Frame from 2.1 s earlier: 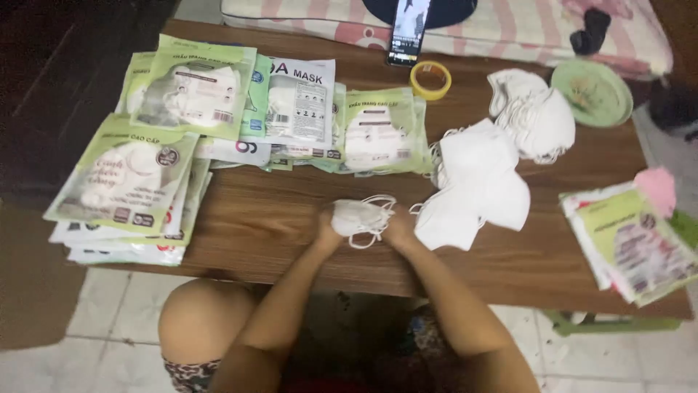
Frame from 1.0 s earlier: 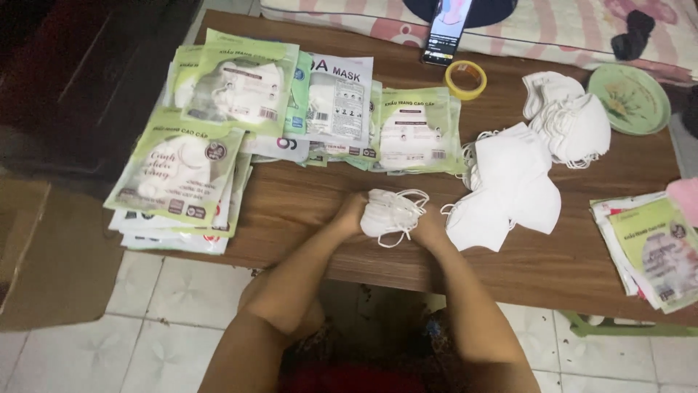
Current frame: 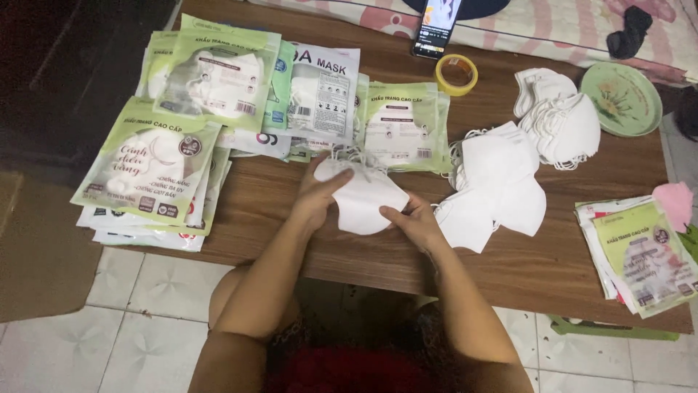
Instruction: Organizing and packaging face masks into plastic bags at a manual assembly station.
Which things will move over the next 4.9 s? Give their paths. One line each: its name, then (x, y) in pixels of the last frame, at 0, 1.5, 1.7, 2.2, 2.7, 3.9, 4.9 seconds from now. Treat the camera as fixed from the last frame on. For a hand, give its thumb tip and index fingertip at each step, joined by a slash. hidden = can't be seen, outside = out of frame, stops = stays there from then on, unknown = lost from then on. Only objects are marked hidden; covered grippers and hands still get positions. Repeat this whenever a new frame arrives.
stack of white face masks: (361, 196) (353, 223) stops
left hand: (356, 174)/(326, 155) (338, 173)/(358, 198) (339, 176)/(364, 191) (342, 177)/(364, 193) (343, 176)/(362, 204) stops
right hand: (379, 209)/(385, 197) (373, 216)/(367, 199) (376, 216)/(374, 195) (375, 212)/(370, 211) (372, 221)/(370, 212) (373, 218)/(371, 206) (374, 219)/(373, 202)

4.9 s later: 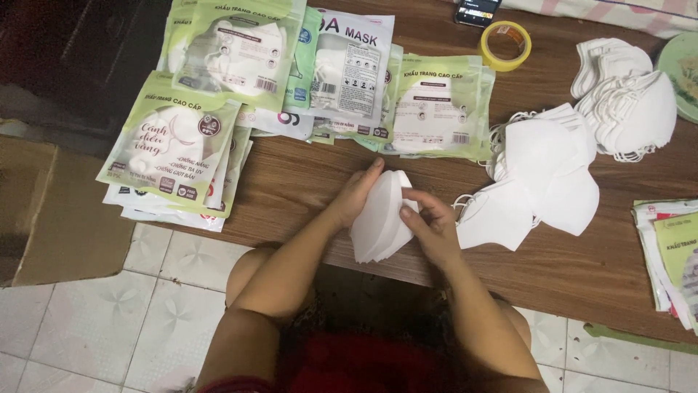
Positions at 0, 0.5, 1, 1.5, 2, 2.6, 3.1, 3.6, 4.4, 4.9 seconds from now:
stack of white face masks: (382, 216) (383, 217) (382, 218) (383, 218) (383, 220) (384, 221) (386, 224) (412, 178) (382, 176) (381, 175)
white folded face mask: (496, 217) (496, 217) (496, 217) (496, 217) (496, 217) (496, 217) (496, 217) (496, 217) (486, 219) (503, 180)
left hand: (375, 161)/(393, 191) (376, 161)/(391, 193) (376, 161)/(392, 195) (380, 161)/(391, 199) (381, 162)/(389, 200) (386, 163)/(388, 201) (398, 172)/(386, 208) (382, 187)/(376, 206) (384, 176)/(386, 174) (383, 176)/(384, 173)
right hand: (403, 210)/(403, 191) (407, 207)/(404, 191) (408, 205)/(403, 191) (404, 209)/(403, 191) (410, 203)/(404, 190) (415, 197)/(406, 183) (392, 214)/(399, 182) (445, 185)/(465, 165) (511, 208)/(527, 194) (547, 183)/(562, 182)

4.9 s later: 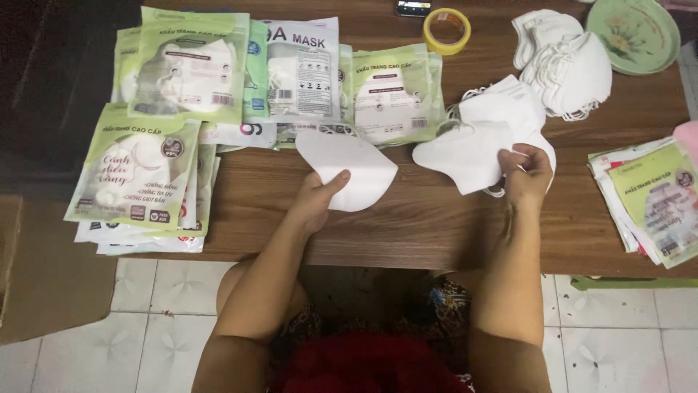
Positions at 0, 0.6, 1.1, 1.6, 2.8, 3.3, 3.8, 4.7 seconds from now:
stack of white face masks: (348, 169) (348, 169) (349, 170) (350, 171) (349, 171) (349, 171) (344, 168) (359, 178)
white folded face mask: (466, 156) (460, 164) (450, 166) (446, 169) (439, 178) (433, 181) (459, 157) (369, 180)
left hand: (350, 170)/(351, 167) (352, 172)/(351, 166) (350, 175)/(351, 168) (352, 177)/(353, 168) (353, 176)/(354, 168) (353, 177)/(352, 168) (347, 175)/(347, 169) (358, 202)/(359, 173)
right hand: (504, 152)/(517, 149) (483, 174)/(504, 157) (478, 175)/(502, 159) (476, 165)/(489, 157) (482, 169)/(479, 159) (459, 180)/(465, 171) (483, 160)/(486, 152) (395, 188)/(394, 180)

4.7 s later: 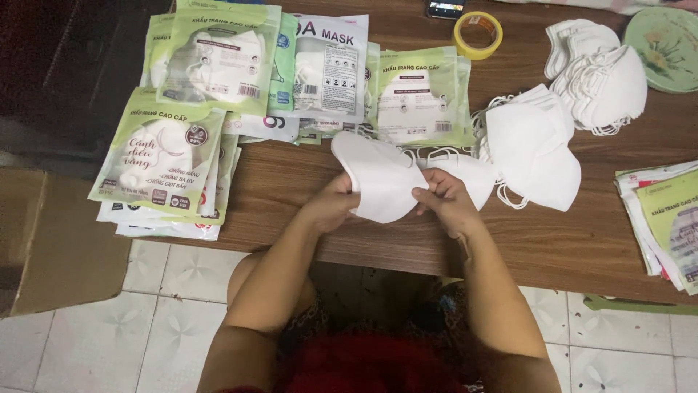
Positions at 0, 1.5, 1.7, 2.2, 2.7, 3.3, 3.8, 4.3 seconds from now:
stack of white face masks: (376, 178) (357, 154) (358, 155) (370, 165) (373, 168) (391, 190) (393, 192) (387, 186)
white folded face mask: (464, 177) (447, 188) (448, 188) (456, 177) (405, 184) (398, 197) hidden hidden
left hand: (374, 201)/(376, 173) (361, 170)/(353, 157) (361, 172)/(352, 159) (374, 187)/(366, 173) (383, 193)/(376, 175) (384, 207)/(380, 186) (370, 216)/(386, 183) (381, 212)/(382, 196)
right hand: (412, 191)/(412, 182) (456, 192)/(469, 176) (459, 191)/(466, 178) (448, 193)/(453, 160) (410, 188)/(422, 174) (409, 197)/(419, 164) (396, 209)/(403, 180) (386, 206)/(401, 175)

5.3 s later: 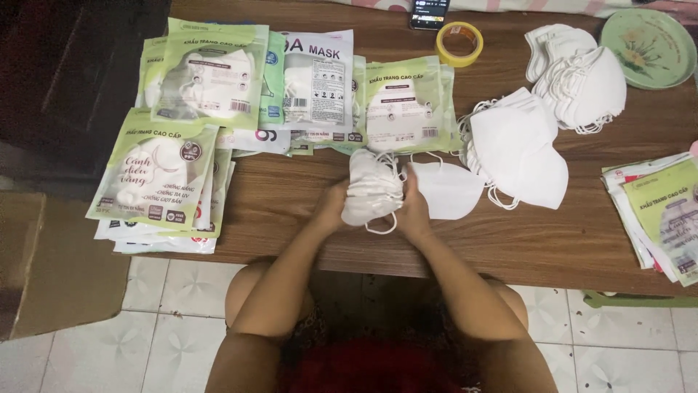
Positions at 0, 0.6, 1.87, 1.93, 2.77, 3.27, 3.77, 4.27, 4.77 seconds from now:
stack of white face masks: (373, 190) (371, 204) (334, 160) (324, 157) (289, 155) (267, 157) (351, 177) (406, 202) (431, 191)
green plastic mask bag: (667, 216) (667, 216) (667, 216) (667, 216) (501, 211) (372, 207) (327, 232) (324, 217) (330, 215)
left hand: (363, 209)/(360, 198) (367, 201)/(360, 203) (364, 185)/(357, 185) (353, 180)/(348, 179) (327, 177)/(321, 180) (310, 176)/(306, 184) (368, 206)/(362, 205) (371, 230)/(361, 213) (379, 229)/(358, 206)
right hand: (372, 212)/(406, 165) (374, 207)/(384, 190) (544, 200)/(557, 189) (590, 214)/(606, 207) unknown

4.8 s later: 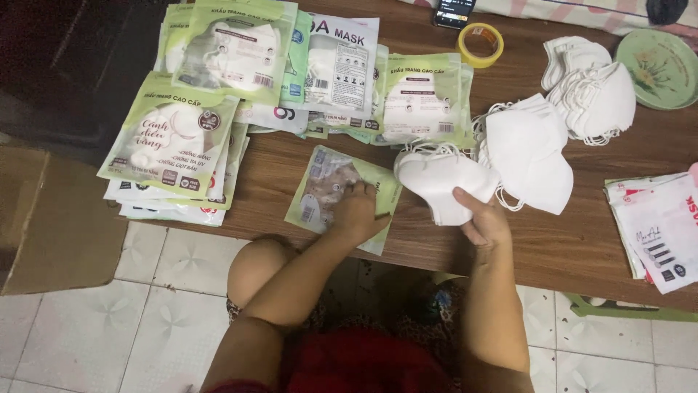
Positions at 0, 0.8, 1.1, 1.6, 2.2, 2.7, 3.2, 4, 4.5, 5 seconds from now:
stack of white face masks: (445, 183) (447, 184) (408, 200) (405, 203) (401, 201) (410, 196) (388, 206) (397, 198) (394, 208) (396, 211)
green plastic mask bag: (342, 199) (341, 198) (337, 199) (335, 188) stops
left hand: (389, 216)/(370, 192) (374, 204)/(369, 201) (377, 213)/(370, 217) (367, 191)/(362, 194) (364, 190)/(362, 184) (367, 193)/(363, 190) (380, 199)/(365, 199) (371, 193)/(367, 196) (364, 192)/(362, 188) (368, 194)/(367, 192)
right hand: (453, 194)/(464, 172) (453, 191)/(461, 167) (418, 206)/(420, 181) (420, 207)/(425, 196) (408, 207)/(411, 198) (429, 202)/(417, 195) (392, 206)/(408, 173) (386, 231)/(372, 203) (404, 205)/(437, 180) (405, 205)/(409, 199)

